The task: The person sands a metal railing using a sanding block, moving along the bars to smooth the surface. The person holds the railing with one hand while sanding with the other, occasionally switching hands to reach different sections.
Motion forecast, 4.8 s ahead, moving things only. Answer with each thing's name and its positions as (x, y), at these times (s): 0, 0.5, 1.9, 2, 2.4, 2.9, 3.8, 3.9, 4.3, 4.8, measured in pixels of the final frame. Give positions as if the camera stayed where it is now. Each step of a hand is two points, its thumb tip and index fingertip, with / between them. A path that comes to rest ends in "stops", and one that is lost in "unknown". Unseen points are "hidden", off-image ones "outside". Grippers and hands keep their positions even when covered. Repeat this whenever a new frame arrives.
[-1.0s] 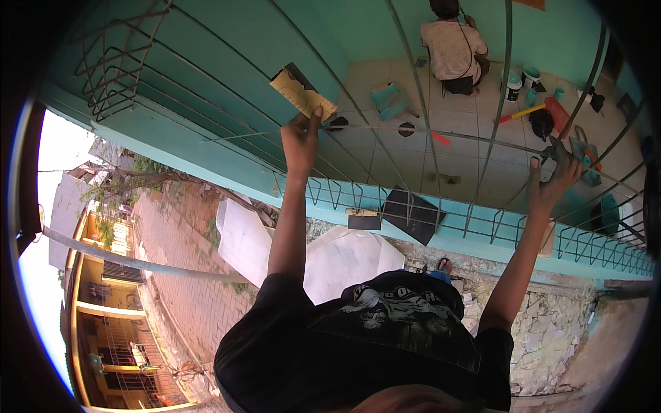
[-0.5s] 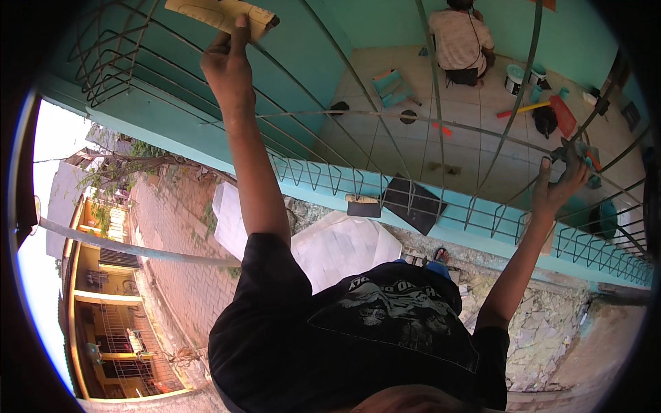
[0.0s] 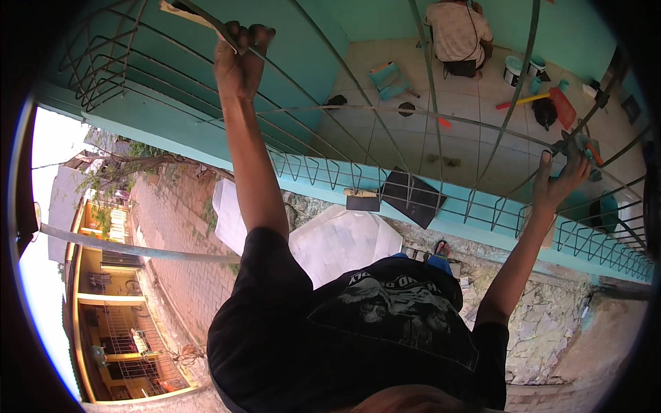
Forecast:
black sandpaper piece with tan backing: (201, 21) (245, 46) (348, 216) (351, 217) (373, 218) (381, 221) (351, 237) (351, 247) (338, 255) (337, 255)
left hand: (215, 37)/(237, 33) (267, 62)/(285, 67) (352, 229)/(354, 224) (356, 231)/(357, 225) (368, 235)/(369, 227) (375, 244)/(371, 228) (353, 253)/(349, 229) (349, 262)/(339, 233) (334, 268)/(332, 244) (344, 261)/(345, 244)
right hand: (543, 148)/(566, 133) (543, 148)/(566, 132) (558, 141)/(572, 130) (558, 141)/(572, 129) (434, 207)/(435, 204) (379, 234)/(386, 229) (343, 255)/(356, 244) (339, 259)/(350, 245) (332, 269)/(343, 259) (340, 278)/(342, 255)

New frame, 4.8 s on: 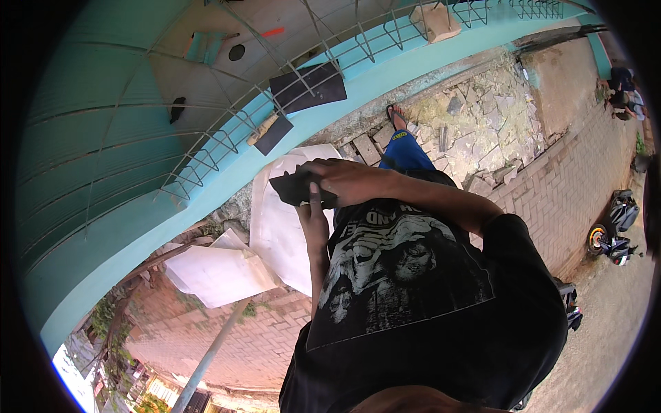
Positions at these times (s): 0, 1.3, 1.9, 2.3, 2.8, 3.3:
black sandpaper piece with tan backing: (299, 189) (52, 133) hidden hidden hidden hidden
left hand: (311, 186)/(295, 176) (44, 141)/(53, 155) unknown

